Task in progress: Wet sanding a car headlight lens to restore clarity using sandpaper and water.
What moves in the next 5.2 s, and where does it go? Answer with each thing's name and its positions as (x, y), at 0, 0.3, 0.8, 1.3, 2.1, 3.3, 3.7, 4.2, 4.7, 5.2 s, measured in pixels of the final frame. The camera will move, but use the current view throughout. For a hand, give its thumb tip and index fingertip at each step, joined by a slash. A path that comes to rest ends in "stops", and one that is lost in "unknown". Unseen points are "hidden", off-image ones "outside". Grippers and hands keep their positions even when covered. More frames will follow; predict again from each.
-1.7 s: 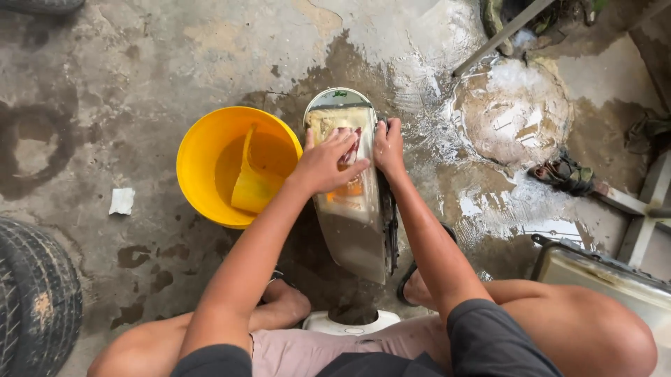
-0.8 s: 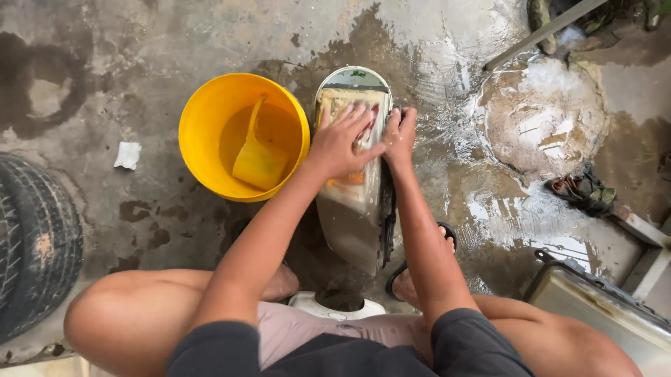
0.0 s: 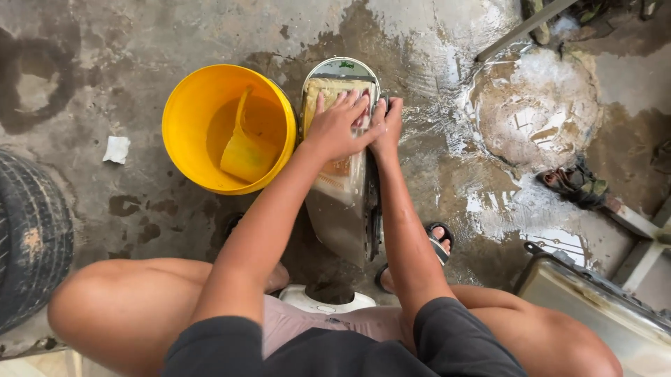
car headlight with amber reflector: (342, 171) (342, 171) (345, 170) (346, 171) (357, 168) (358, 167) (356, 167) (359, 163) (359, 165) (358, 170)
small reddish sandpaper piece: (358, 109) (345, 124) (345, 121) (346, 135) (358, 119) (347, 120) (370, 102) (361, 107) stops
left hand: (383, 128)/(367, 99) (367, 143)/(352, 114) (370, 143)/(352, 109) (369, 149)/(356, 117) (378, 127)/(366, 103) (348, 131)/(351, 122) (373, 112)/(377, 99) (370, 123)/(371, 105) (364, 131)/(377, 110) (372, 121)/(375, 109)
right hand: (380, 100)/(381, 101) (380, 100)/(381, 102) (382, 100)/(384, 102) (386, 99)/(388, 101) (396, 95)/(397, 100) (401, 96)/(399, 101) (401, 97)/(399, 102) (402, 90)/(401, 96) (402, 95)/(402, 99) (402, 98)/(400, 103)

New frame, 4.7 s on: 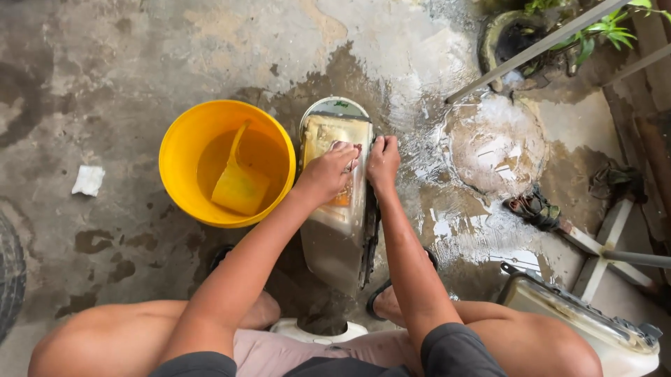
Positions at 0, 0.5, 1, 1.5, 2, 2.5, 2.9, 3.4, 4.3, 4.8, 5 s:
car headlight with amber reflector: (339, 201) (337, 206) (336, 201) (333, 202) (332, 208) (339, 206) (343, 213) (349, 221) (349, 213) stops
small reddish sandpaper piece: (348, 153) (345, 151) (352, 136) (352, 129) (335, 150) (332, 151) (332, 164) (333, 177) (310, 163) (307, 147) (309, 142)
left hand: (347, 172)/(359, 152) (356, 163)/(357, 151) (363, 147)/(362, 136) (364, 146)/(361, 132) (345, 165)/(345, 150) (338, 161)/(338, 148) (336, 174)/(340, 160) (342, 189)/(342, 167) (321, 176)/(317, 154) (307, 146)/(308, 135) (309, 141)/(307, 131)
right hand: (379, 138)/(378, 141) (379, 141)/(377, 145) (378, 139)/(377, 144) (374, 137)/(375, 142) (370, 142)/(372, 146) (375, 142)/(377, 147) (379, 146)/(382, 150) (380, 144)/(381, 154) (372, 191)/(372, 180) (373, 179)/(374, 171) (371, 177)/(372, 170)

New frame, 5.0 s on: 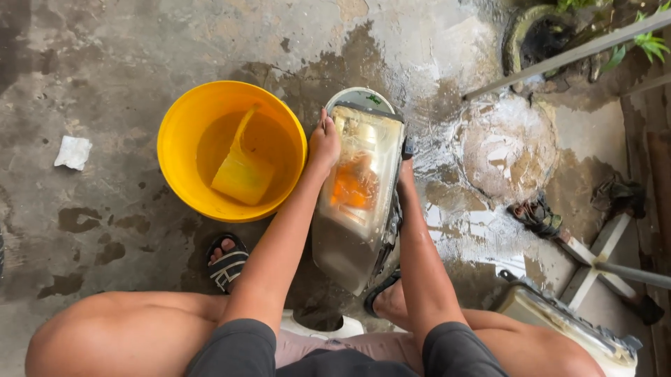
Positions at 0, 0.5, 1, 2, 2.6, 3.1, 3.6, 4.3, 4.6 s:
car headlight with amber reflector: (358, 196) (357, 222) (357, 238) stops
small reddish sandpaper piece: (326, 121) (323, 154) (329, 162) (345, 182) (348, 195) (340, 169) hidden hidden hidden
left hand: (328, 120)/(324, 109) (325, 154)/(322, 147) (325, 175)/(322, 158) (363, 193)/(363, 174) (362, 215)/(364, 192) (354, 184)/(353, 164) (349, 208)/(349, 184) (335, 205)/(336, 180) (333, 199)/(330, 173)
right hand: (379, 161)/(380, 154) (383, 178)/(383, 174) (409, 181)/(406, 180) (387, 153)/(378, 158) (390, 151)/(378, 155) (389, 151)/(375, 154) (384, 150)/(375, 154) (379, 150)/(374, 153) (378, 147)/(377, 150)

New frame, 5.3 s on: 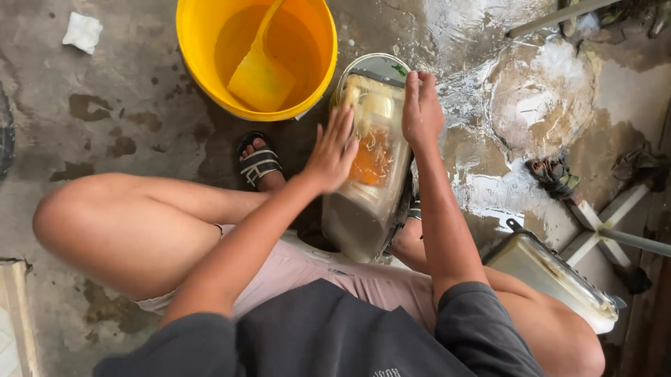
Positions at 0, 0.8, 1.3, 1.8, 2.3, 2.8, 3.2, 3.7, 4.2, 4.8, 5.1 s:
car headlight with amber reflector: (368, 165) (370, 163) (374, 166) (374, 170) (388, 185) (393, 189) (391, 184) stops
small reddish sandpaper piece: hidden hidden hidden (378, 119) (381, 131) (390, 119) (380, 108) (392, 120) (389, 128) (395, 102) (389, 99)
left hand: (356, 138)/(355, 105) (356, 182)/(341, 139) (374, 176)/(367, 130) (399, 133)/(386, 94) (362, 135)/(366, 122) (386, 138)/(360, 119) (373, 140)/(358, 123) (364, 132)/(368, 138) (353, 137)/(355, 155) (352, 137)/(355, 150) (350, 139)/(352, 156)
right hand: (413, 73)/(416, 76) (410, 73)/(410, 75) (415, 76)/(412, 88) (420, 73)/(415, 83) (351, 167)/(377, 117) (383, 129)/(385, 116) (377, 127)/(374, 104) (388, 134)/(379, 118) (388, 136)/(382, 120) (389, 124)/(387, 102) (379, 115)/(381, 97)

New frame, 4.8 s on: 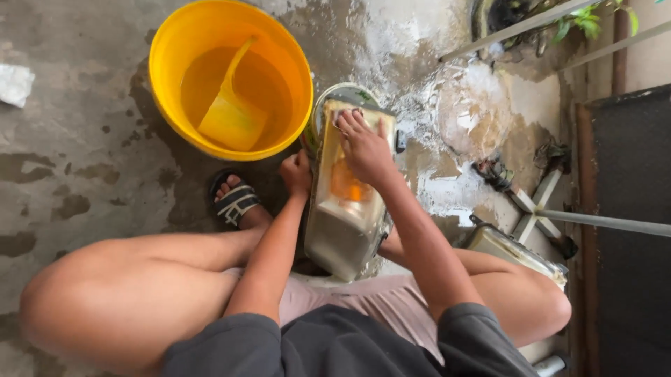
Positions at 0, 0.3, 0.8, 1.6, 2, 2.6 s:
small reddish sandpaper piece: (346, 117) (340, 115) (336, 118) (332, 108) (330, 105) (335, 127)
right hand: (344, 138)/(337, 117) (333, 130)/(331, 113) (331, 135)/(328, 117) (329, 124)/(325, 106) (330, 120)/(327, 107) (327, 144)/(323, 127)

